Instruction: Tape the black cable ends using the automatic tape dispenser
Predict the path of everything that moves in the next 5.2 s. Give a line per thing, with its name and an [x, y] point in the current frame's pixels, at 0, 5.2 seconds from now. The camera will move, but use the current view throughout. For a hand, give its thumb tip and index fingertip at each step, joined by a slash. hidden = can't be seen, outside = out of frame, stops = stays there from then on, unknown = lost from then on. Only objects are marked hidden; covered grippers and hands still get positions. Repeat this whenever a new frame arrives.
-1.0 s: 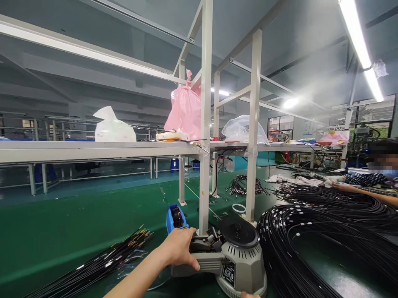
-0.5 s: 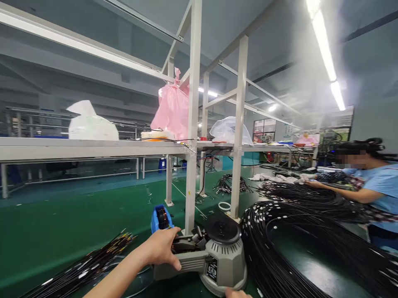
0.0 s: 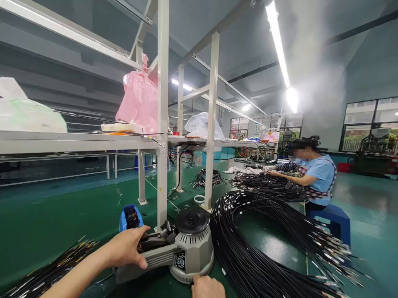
left hand: [139, 262]/[149, 227] [142, 272]/[149, 233]

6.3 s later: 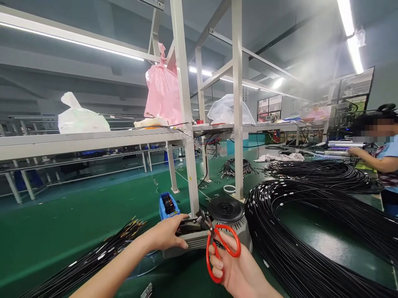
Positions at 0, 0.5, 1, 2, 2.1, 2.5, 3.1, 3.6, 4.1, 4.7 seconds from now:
left hand: [184, 244]/[188, 215] [185, 244]/[188, 216] [185, 245]/[188, 216] [192, 248]/[193, 216] [195, 248]/[195, 214] [204, 245]/[204, 212] [204, 244]/[203, 212] [198, 234]/[196, 218] [193, 232]/[193, 229] [194, 233]/[192, 232]
right hand: [219, 229]/[209, 233] [213, 223]/[206, 228] [214, 226]/[209, 230] unknown

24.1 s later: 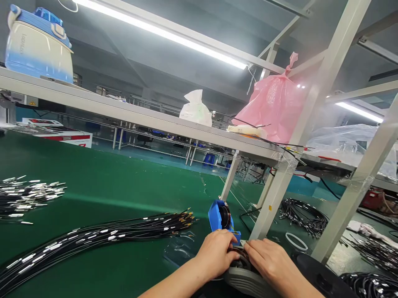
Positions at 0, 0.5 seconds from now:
brown tape roll: [239, 259] [255, 265]
left hand: [237, 254]/[236, 243] [254, 258]/[249, 244]
right hand: [250, 248]/[248, 255] [265, 246]/[260, 248]

